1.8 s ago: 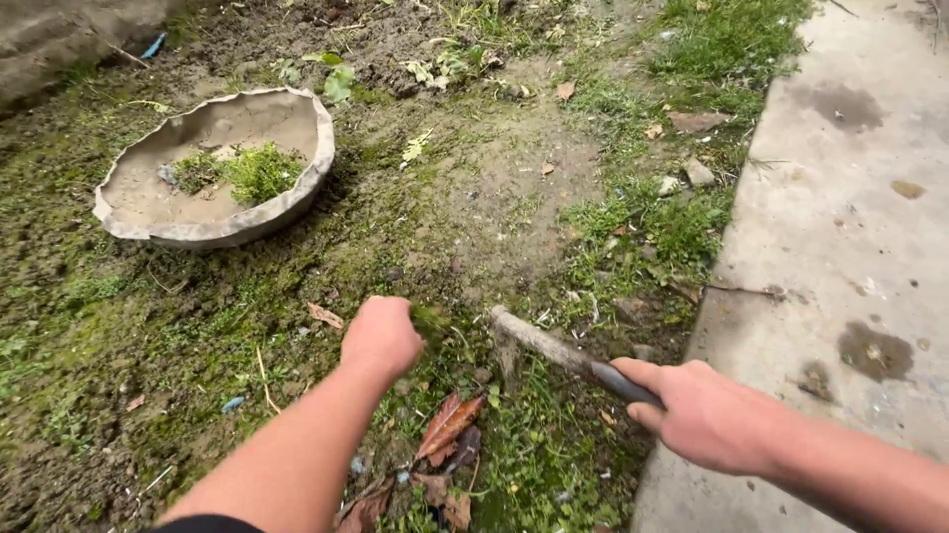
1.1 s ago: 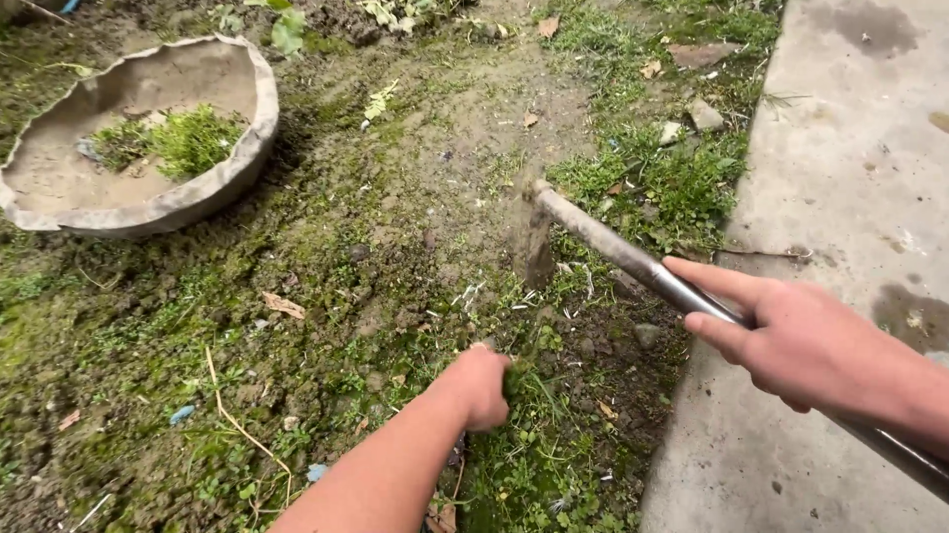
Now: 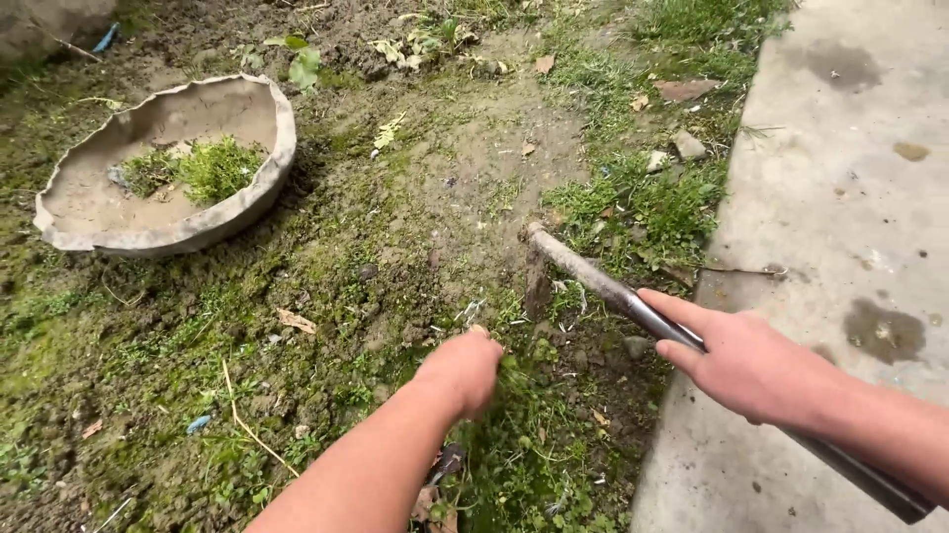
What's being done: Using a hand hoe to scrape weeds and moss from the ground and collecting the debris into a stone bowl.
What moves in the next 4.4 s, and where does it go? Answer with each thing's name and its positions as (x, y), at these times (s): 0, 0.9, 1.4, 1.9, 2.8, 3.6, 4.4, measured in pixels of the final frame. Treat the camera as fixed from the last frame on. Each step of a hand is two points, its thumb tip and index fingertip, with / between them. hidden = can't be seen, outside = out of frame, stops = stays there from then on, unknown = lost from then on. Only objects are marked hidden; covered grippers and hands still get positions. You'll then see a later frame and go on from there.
hand hoe with metal handle: (620, 298) (632, 303) (622, 299) (622, 310) (541, 339) (541, 510) outside
bunch of green weeds: (512, 376) (556, 407) (508, 413) (469, 394) (401, 361) (251, 428) (96, 504)
left hand: (466, 388)/(497, 369) (526, 422)/(514, 416) (475, 434)/(488, 428) outside/(556, 529) (372, 383)/(378, 396) (207, 517)/(226, 446) outside
right hand: (661, 346)/(639, 286) (668, 357)/(645, 291) (664, 358)/(638, 292) (660, 361)/(638, 296) (647, 372)/(584, 321) (626, 513)/(612, 481) outside/(572, 481)

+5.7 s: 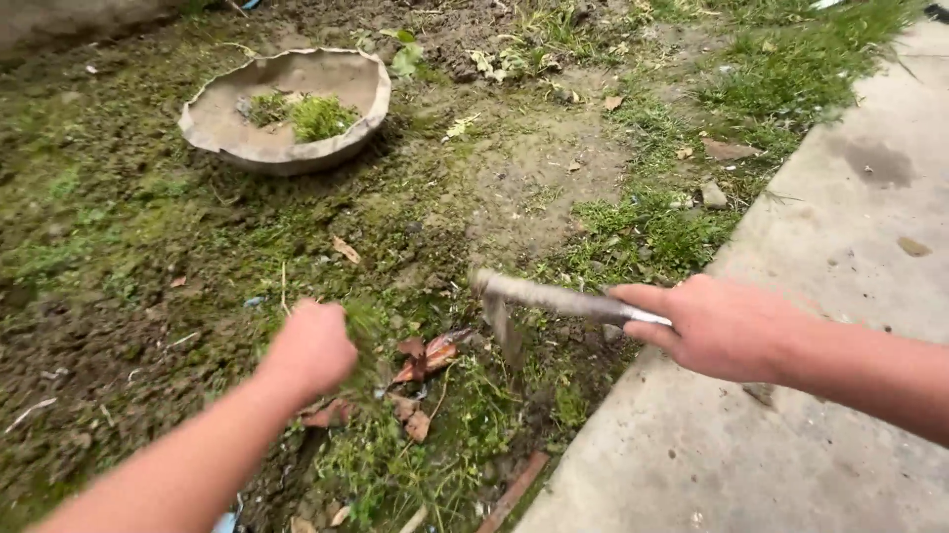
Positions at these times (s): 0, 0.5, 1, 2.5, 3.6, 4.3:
hand hoe with metal handle: (581, 303) (618, 273) (610, 271) (519, 381) (548, 332) (570, 303)
bunch of green weeds: (365, 326) (567, 410) (557, 384) (293, 293) (350, 298) (514, 434)
left hand: (329, 352)/(344, 365) (539, 405)/(540, 405) (518, 382)/(537, 389) (258, 312)/(257, 296) (330, 329)/(334, 333) (479, 457)/(487, 422)
right hand: (626, 328)/(608, 294) (642, 297)/(640, 273) (636, 297)/(636, 276) (561, 394)/(544, 373) (591, 360)/(575, 320) (598, 325)/(600, 294)

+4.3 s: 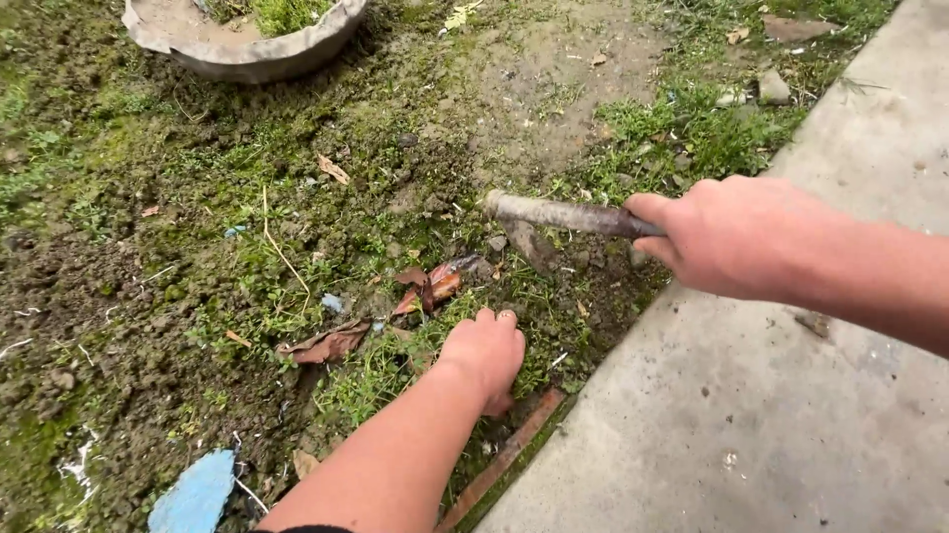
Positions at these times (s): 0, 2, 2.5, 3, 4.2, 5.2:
hand hoe with metal handle: (601, 221) hidden hidden hidden (434, 259) (433, 272)
bunch of green weeds: (531, 364) outside (291, 11) stops
left hand: (494, 390)/(502, 353) outside outside (115, 17)/(111, 29) (338, 411)/(362, 402) (325, 403)/(350, 386)

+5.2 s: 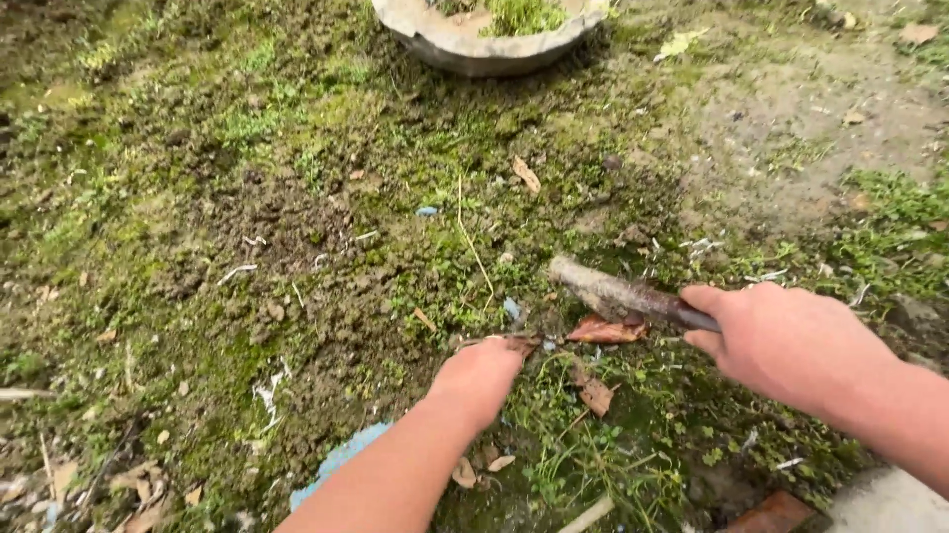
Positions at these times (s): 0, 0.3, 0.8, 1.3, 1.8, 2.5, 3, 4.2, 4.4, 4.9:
bunch of stringy green weeds: (546, 394) (557, 415) (550, 391) (562, 373) (588, 386) (537, 305) (547, 371) (514, 321) (532, 367) (544, 382)
left hand: (481, 396)/(505, 387) (497, 421)/(519, 412) (514, 395)/(523, 382) (510, 371)/(528, 364) (538, 408)/(551, 388) (506, 306)/(504, 300) (516, 379)/(524, 381) (484, 347)/(484, 350) (478, 382)/(487, 384) (498, 434)/(510, 421)
right hand: (693, 334)/(690, 291) (691, 341)/(691, 295) (698, 345)/(696, 301) (697, 347)/(692, 307) (690, 343)/(685, 301) (706, 344)/(706, 303) (707, 351)/(697, 316) (709, 348)/(708, 306) (710, 354)/(704, 316) (715, 343)/(715, 310)

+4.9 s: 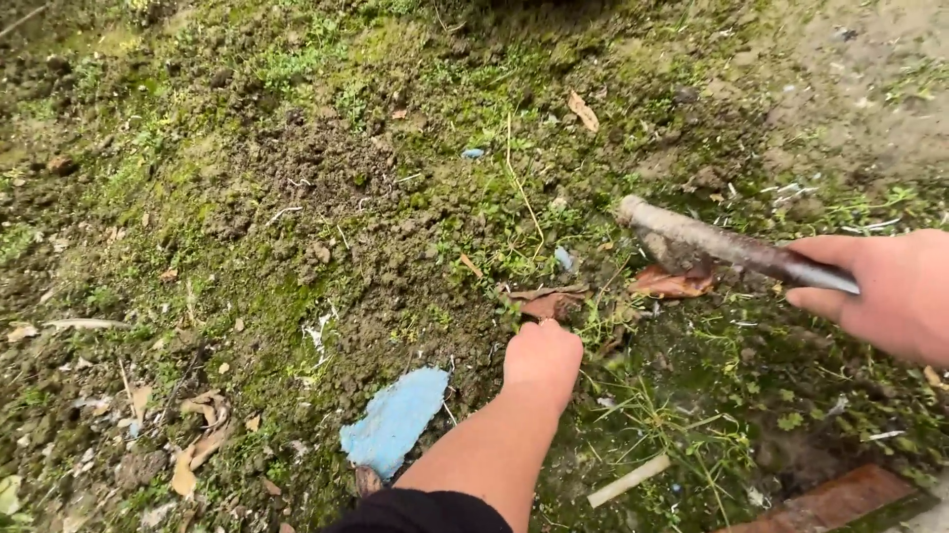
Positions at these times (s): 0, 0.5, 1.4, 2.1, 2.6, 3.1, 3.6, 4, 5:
hand hoe with metal handle: (738, 250) (735, 254) (734, 253) (741, 259) (737, 254) (775, 263) (812, 304) (768, 344) (825, 290)
bunch of stringy green weeds: (593, 329) (583, 275) (595, 319) (578, 297) (604, 309) (587, 271) (532, 234) (547, 241) (623, 332)
left hand: (542, 377)/(555, 366) (548, 299)/(557, 302) (549, 356)/(561, 358) (516, 314)/(544, 300) (548, 359)/(559, 357) (546, 301)/(570, 290) (514, 267)/(507, 235) (504, 256)/(518, 217) (592, 353)/(596, 348)
right hand: (794, 293)/(796, 257) (797, 305)/(798, 266) (791, 305)/(793, 260) (793, 303)/(793, 256) (796, 301)/(795, 255) (833, 304)/(825, 284) (915, 371)/(853, 298) (865, 394)/(811, 333) (891, 362)/(849, 305)

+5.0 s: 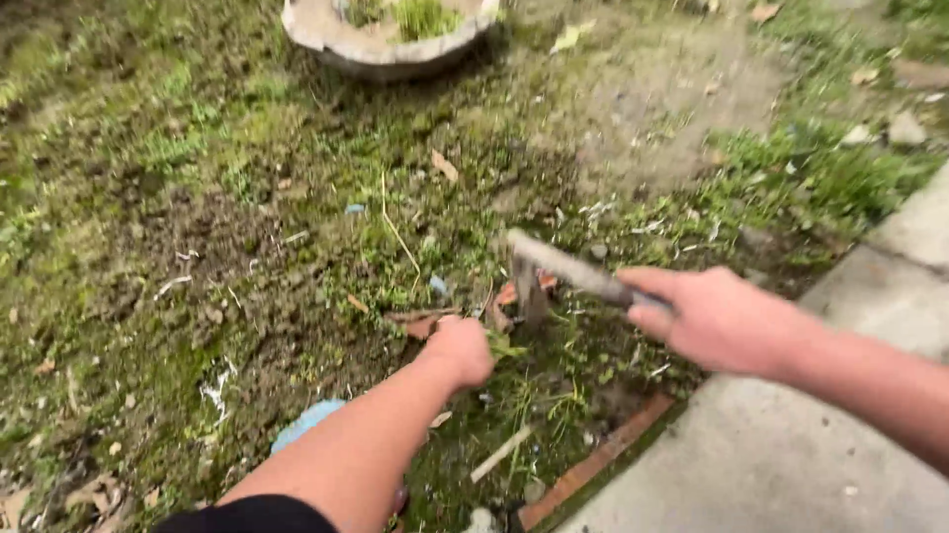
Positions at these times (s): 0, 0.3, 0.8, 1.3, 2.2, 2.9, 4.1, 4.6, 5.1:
hand hoe with metal handle: (596, 281) (596, 277) (630, 276) (632, 287) (628, 218) (672, 245) (695, 238) (688, 226) (633, 206)
bunch of stringy green weeds: (500, 345) (535, 385) (495, 328) (449, 265) (439, 263) (465, 256) (622, 331) (506, 254) (460, 243)
left hand: (476, 368)/(481, 363) (507, 408)/(504, 409) (460, 348)/(475, 349) (447, 303)/(437, 310) (434, 296)/(427, 305) (454, 299)/(445, 296) (584, 356)/(586, 356) (491, 282)/(486, 276) (466, 266)/(443, 268)
right hand: (635, 322)/(617, 289) (625, 305)/(616, 273) (665, 299)/(651, 265) (677, 313)/(667, 278) (682, 262)/(659, 228) (723, 288)/(695, 253) (708, 270)/(710, 249) (714, 260)/(713, 242) (658, 276)/(652, 238)

